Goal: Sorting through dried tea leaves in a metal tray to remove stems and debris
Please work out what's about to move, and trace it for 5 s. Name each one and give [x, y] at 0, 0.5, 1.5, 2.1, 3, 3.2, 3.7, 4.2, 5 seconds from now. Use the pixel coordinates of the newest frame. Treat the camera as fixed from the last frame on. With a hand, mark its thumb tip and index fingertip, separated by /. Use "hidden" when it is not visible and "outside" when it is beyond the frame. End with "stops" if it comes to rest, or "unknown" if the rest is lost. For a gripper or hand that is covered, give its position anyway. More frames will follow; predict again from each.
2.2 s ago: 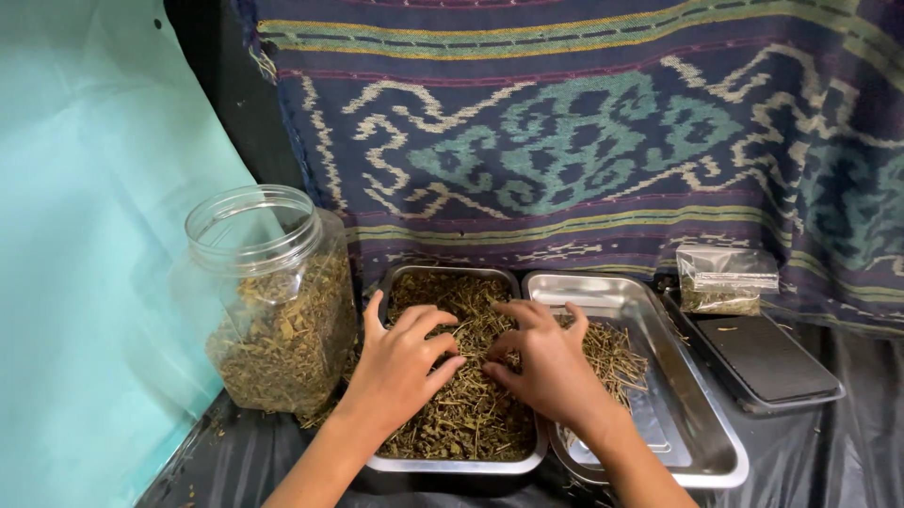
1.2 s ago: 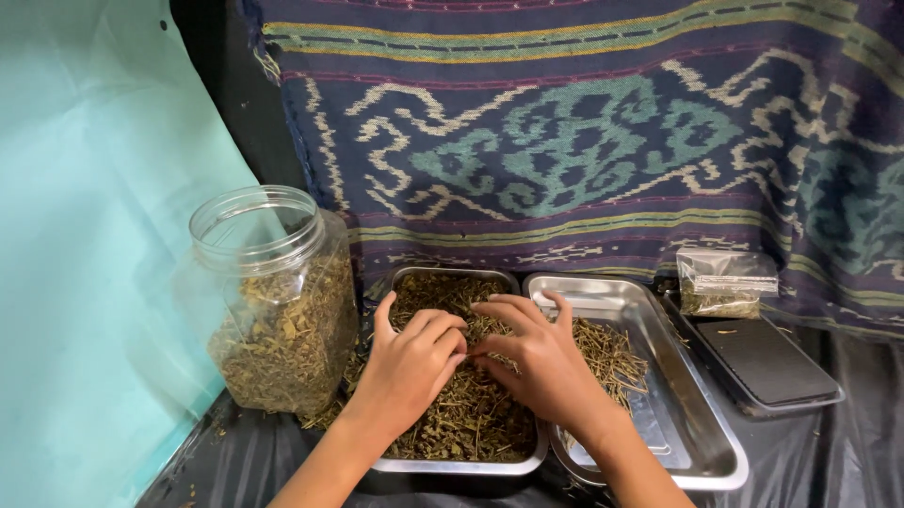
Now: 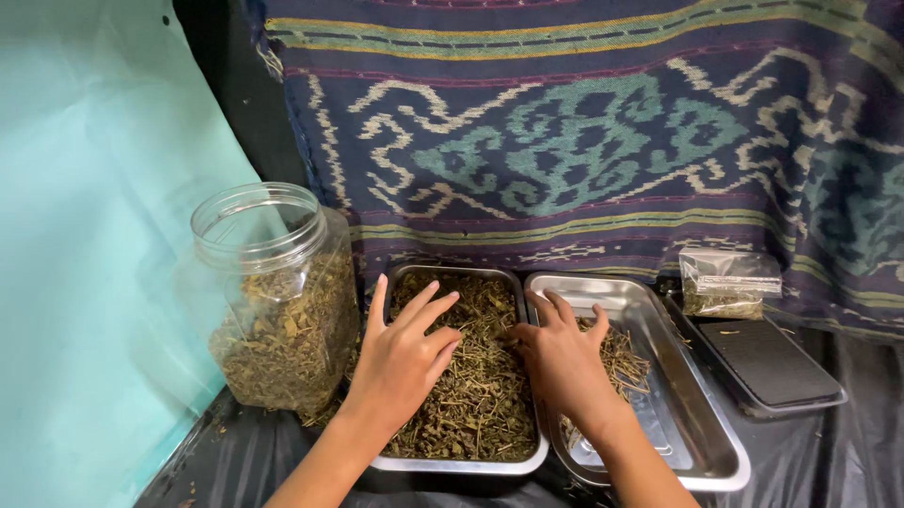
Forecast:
yellowish dried tea leaf piece: hidden hidden [475, 337] [274, 194] hidden hidden hidden hidden hidden
left hand: [451, 347]/[460, 340] [461, 348]/[461, 343] [465, 344]/[466, 332] [266, 207]/[256, 207] [459, 353]/[410, 336] [443, 439]/[397, 370] [453, 391]/[425, 372] [458, 338]/[454, 340] [449, 337]/[449, 337]
right hand: [525, 351]/[502, 338] [511, 344]/[510, 337] [490, 345]/[486, 339] [486, 354]/[488, 345] [488, 358]/[493, 348] [486, 358]/[492, 348] [495, 362]/[495, 346] [505, 350]/[497, 340] [520, 327]/[522, 322]

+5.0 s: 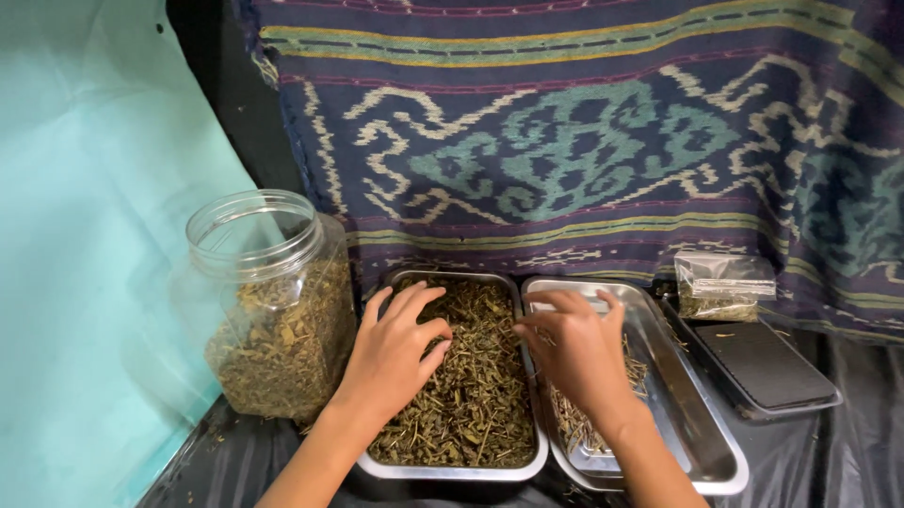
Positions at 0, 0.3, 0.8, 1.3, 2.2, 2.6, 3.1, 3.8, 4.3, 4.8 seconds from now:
left hand: [446, 343]/[445, 343] [441, 335]/[441, 336] [456, 344]/[460, 329] [459, 352]/[465, 341] [446, 329]/[444, 330] [445, 328]/[443, 331] [454, 339]/[454, 331] [478, 354]/[478, 343] [318, 239]/[319, 249] [312, 236]/[331, 235]
right hand: [516, 332]/[518, 327] [561, 322]/[567, 328] [499, 354]/[498, 351] [500, 348]/[499, 343] [563, 310]/[566, 318] [510, 342]/[513, 340] [497, 356]/[495, 352] [483, 362]/[485, 356] stops

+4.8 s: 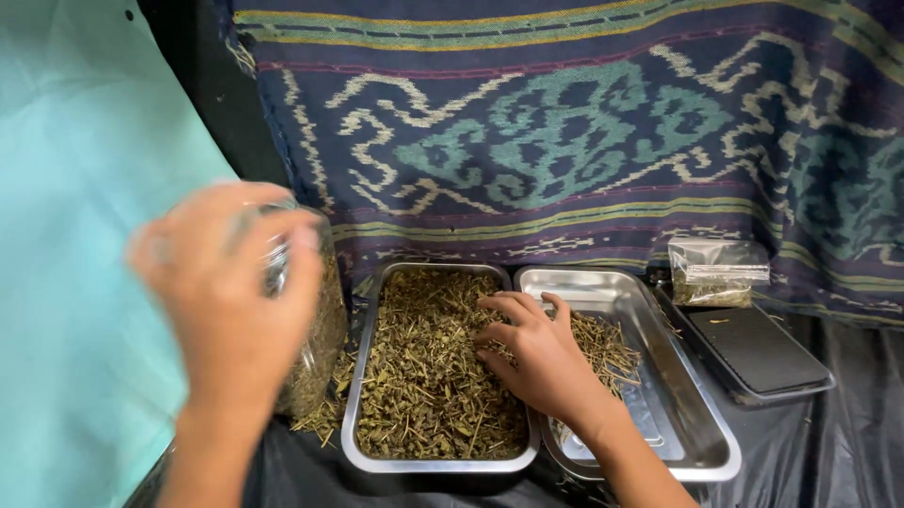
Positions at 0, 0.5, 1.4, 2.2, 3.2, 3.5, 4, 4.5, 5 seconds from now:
left hand: [291, 229]/[310, 228] [397, 419]/[383, 388] [419, 336]/[434, 323] [471, 333]/[472, 332] [451, 335]/[453, 333] [468, 332]/[469, 329] [463, 328]/[466, 327] [438, 327]/[439, 327] [451, 335]/[450, 329]
right hand: [478, 358]/[478, 346] [478, 360]/[477, 346] [485, 344]/[485, 337] [478, 341]/[471, 332] [537, 314]/[543, 324] [488, 334]/[482, 321] [491, 327]/[488, 325] [508, 327]/[506, 323] [478, 347]/[478, 343]

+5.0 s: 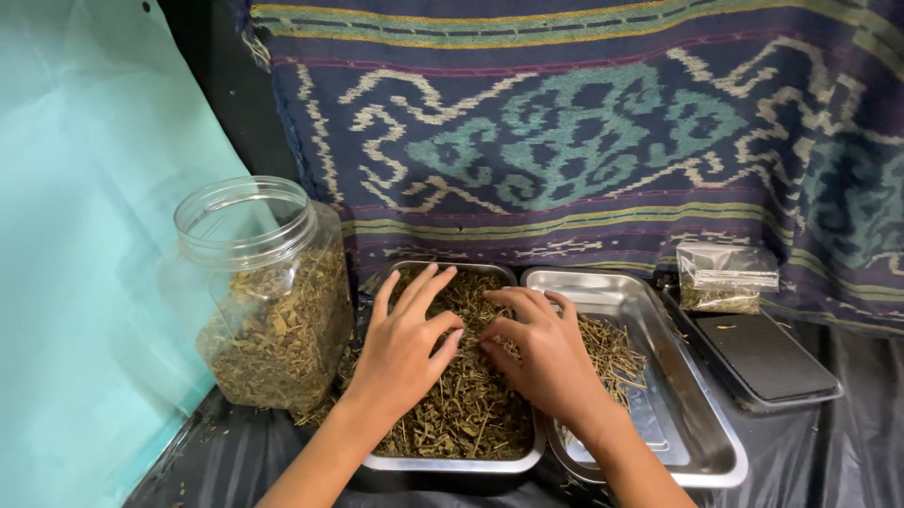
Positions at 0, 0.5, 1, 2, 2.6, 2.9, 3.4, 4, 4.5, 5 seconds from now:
dark dried tea leaf piece: hidden hidden hidden hidden hidden hidden hidden [492, 348] [377, 276] [233, 187]
left hand: [459, 333]/[458, 328] [462, 337]/[464, 334] [469, 344]/[467, 338] [439, 324]/[437, 325] [446, 326]/[446, 320] [447, 327]/[447, 321] [463, 333]/[470, 322] [496, 352]/[485, 341] [462, 315]/[466, 308] [254, 178]/[258, 185]
right hand: [485, 346]/[485, 341] [486, 357]/[494, 352] [487, 347]/[489, 340] [526, 324]/[529, 324] [495, 389]/[500, 386] [481, 417]/[487, 406] [486, 396]/[488, 387] [489, 351]/[487, 352] [502, 336]/[500, 328] [498, 352]/[498, 337]

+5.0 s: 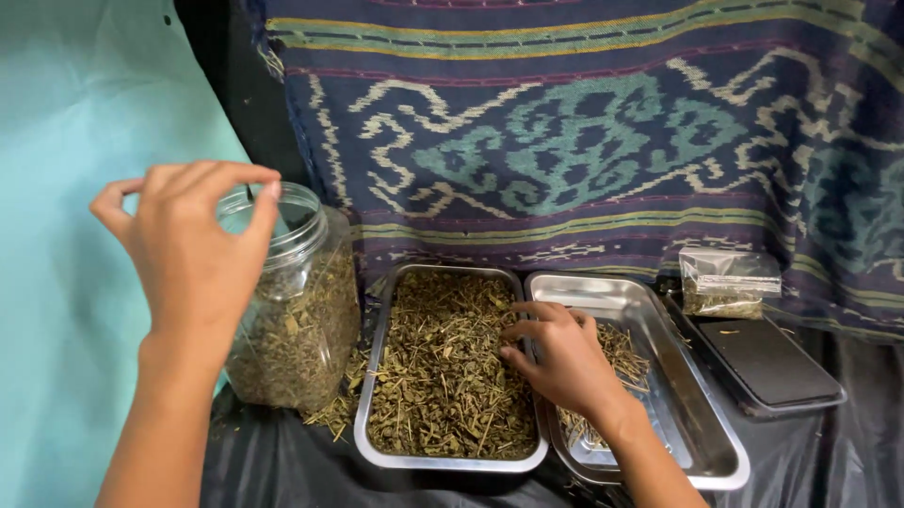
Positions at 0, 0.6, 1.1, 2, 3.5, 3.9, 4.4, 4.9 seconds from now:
left hand: [270, 183]/[273, 190] [490, 417]/[473, 314] [475, 398]/[454, 358] [472, 350]/[474, 341] [482, 345]/[482, 339] [452, 326]/[452, 322] [448, 329]/[450, 329] [465, 341]/[471, 330]
right hand: [502, 354]/[503, 339] [499, 358]/[500, 337] [503, 364]/[501, 339] [488, 348]/[485, 333] [482, 356]/[479, 341] [533, 320]/[534, 317] [506, 368]/[488, 339] [492, 361]/[494, 349]

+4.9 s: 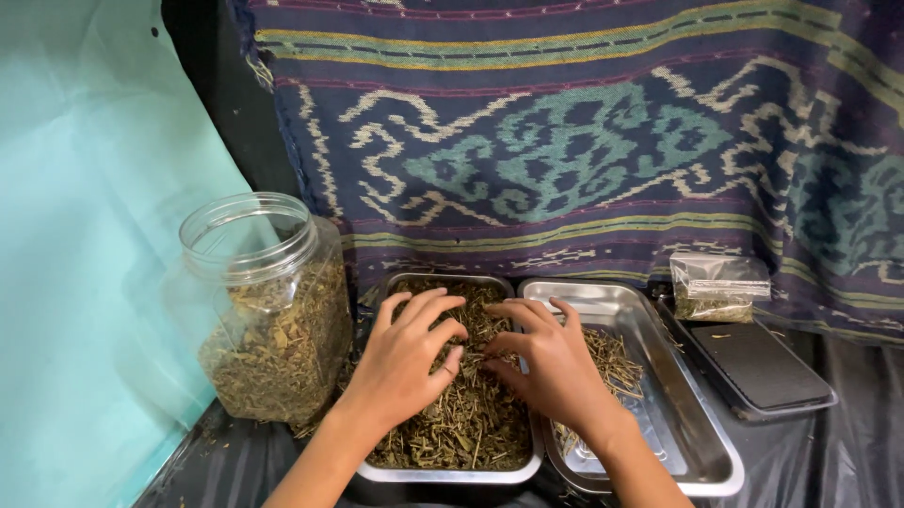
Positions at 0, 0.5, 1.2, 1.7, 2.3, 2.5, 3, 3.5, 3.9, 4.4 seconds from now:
thin dried tea stem: hidden [482, 356] [484, 346] [561, 309] hidden hidden hidden hidden hidden hidden
left hand: [458, 350]/[464, 338] [477, 359]/[475, 347] [477, 350]/[475, 342] [433, 323]/[433, 323] [441, 329]/[441, 331] [445, 336]/[447, 330] [451, 339]/[453, 331] [455, 344]/[458, 337] [473, 358]/[471, 345] [472, 352]/[471, 343]
right hand: [486, 369]/[488, 358] [480, 367]/[485, 356] [486, 354]/[485, 350] [571, 322]/[570, 323] [535, 342]/[533, 334] [483, 381]/[473, 357] [482, 373]/[482, 365] [481, 376]/[486, 364] [478, 361]/[480, 354] [481, 358]/[482, 352]

